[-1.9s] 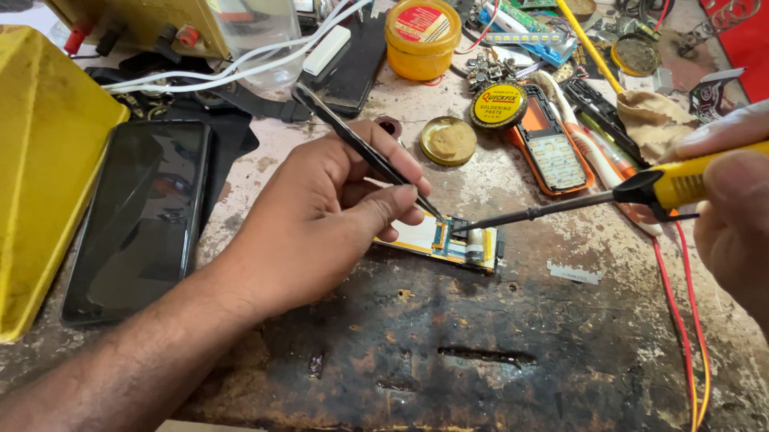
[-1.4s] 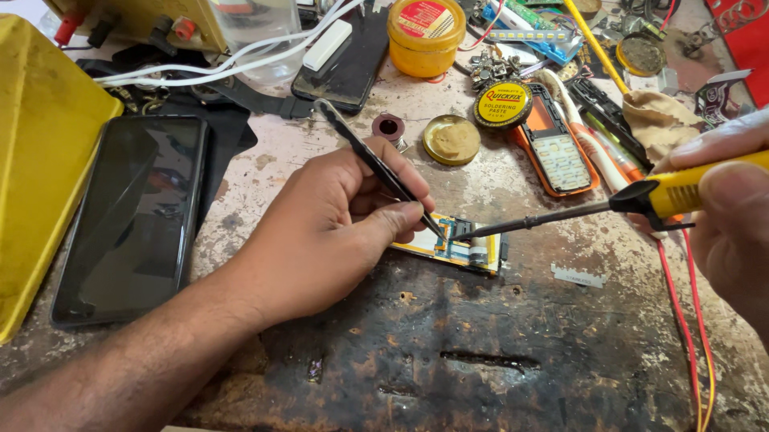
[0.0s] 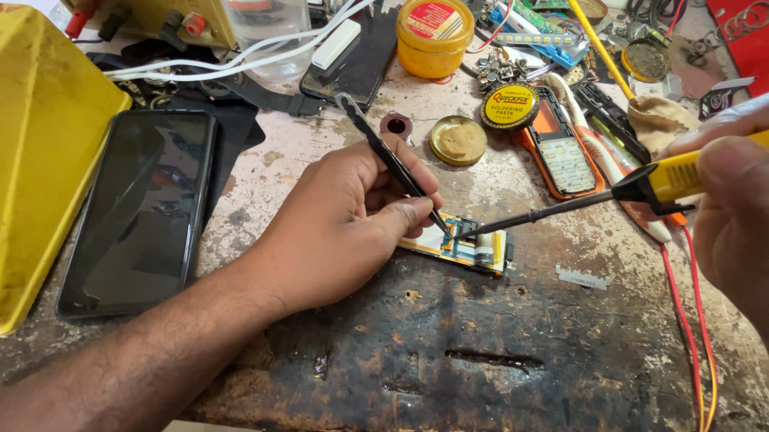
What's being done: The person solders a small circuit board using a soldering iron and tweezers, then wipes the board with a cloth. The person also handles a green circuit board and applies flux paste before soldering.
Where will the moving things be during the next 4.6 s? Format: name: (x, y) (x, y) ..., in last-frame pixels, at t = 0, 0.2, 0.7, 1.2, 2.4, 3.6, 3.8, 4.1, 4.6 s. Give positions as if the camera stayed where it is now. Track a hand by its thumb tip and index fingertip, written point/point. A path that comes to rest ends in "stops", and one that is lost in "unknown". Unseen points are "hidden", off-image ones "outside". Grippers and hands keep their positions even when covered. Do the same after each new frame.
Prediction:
right hand: (720, 152)/(701, 165) (727, 151)/(706, 159) (724, 148)/(699, 161) (727, 149)/(698, 163) (716, 149)/(694, 158) (705, 147)/(684, 155) (702, 153)/(679, 143) (706, 145)/(685, 148) (719, 142)/(693, 155)

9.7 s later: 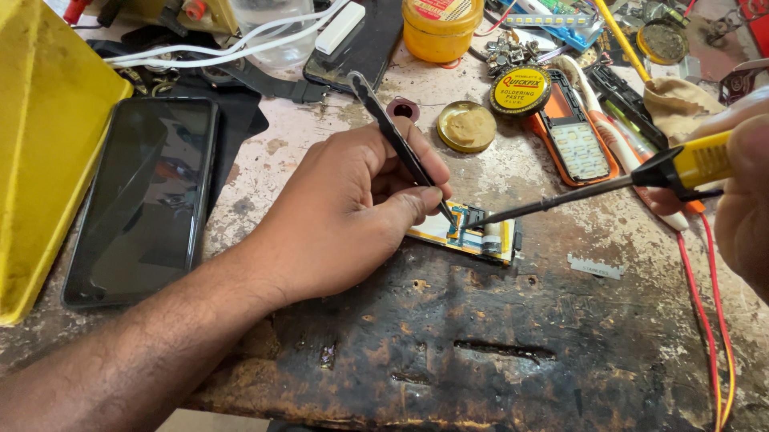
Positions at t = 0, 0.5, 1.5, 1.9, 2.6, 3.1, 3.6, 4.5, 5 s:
black tweezers: (402, 148) (402, 148) (409, 151) (406, 154) (396, 124) (396, 158) (398, 169) stops
yellow soldering iron: (697, 161) (691, 162) (692, 165) (731, 119) (747, 102) (687, 170) (668, 186) (662, 178) (664, 170)
left hand: (435, 199)/(439, 182) (435, 199)/(434, 184) (436, 200)/(438, 186) (428, 195)/(434, 180) (419, 173)/(426, 165) (412, 203)/(419, 194) (416, 209)/(426, 204) (417, 212)/(427, 205) (412, 215)/(418, 209)
right hand: (733, 139)/(705, 146) (728, 141)/(702, 147) (747, 134)/(726, 145) outside/(753, 118) outside (734, 138)/(708, 153) (696, 156)/(680, 163) (697, 138)/(681, 161) (706, 128)/(687, 150)

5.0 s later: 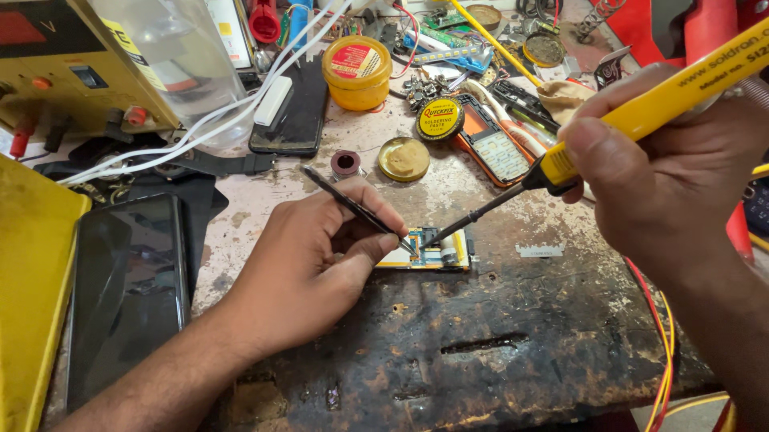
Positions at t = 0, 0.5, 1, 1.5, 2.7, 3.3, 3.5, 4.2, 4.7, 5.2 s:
left hand: (379, 245)/(384, 238) (382, 244)/(386, 237) (383, 233)/(388, 223) (385, 237)/(389, 228) (390, 238)/(394, 227) (382, 243)/(386, 233) (388, 238)/(389, 229) stops

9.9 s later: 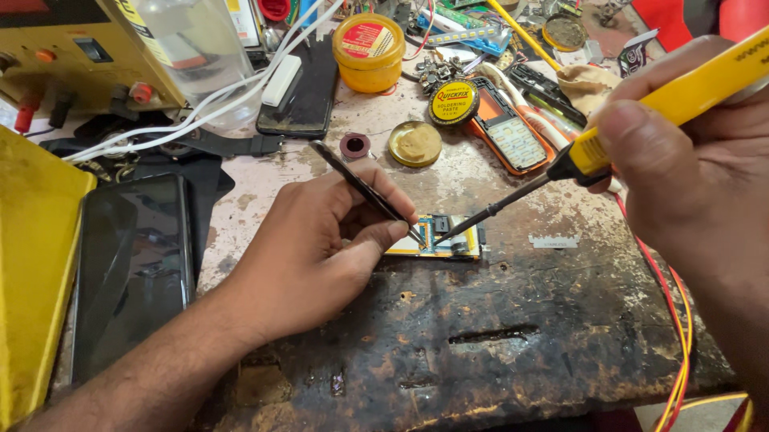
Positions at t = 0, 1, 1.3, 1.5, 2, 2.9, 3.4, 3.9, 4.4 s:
yellow soldering iron: (594, 148) (586, 144) (589, 143) (586, 143) (586, 141) (589, 136) stops
left hand: (396, 228)/(401, 216) (393, 222)/(395, 209) (393, 223)/(395, 210) (391, 222)/(393, 209) (391, 221)/(393, 209) (391, 217)/(394, 209) stops
right hand: (613, 109)/(615, 125) (611, 110)/(612, 123) (615, 105)/(615, 119) (612, 108)/(615, 119) (610, 103)/(611, 110) (613, 105)/(616, 117) stops

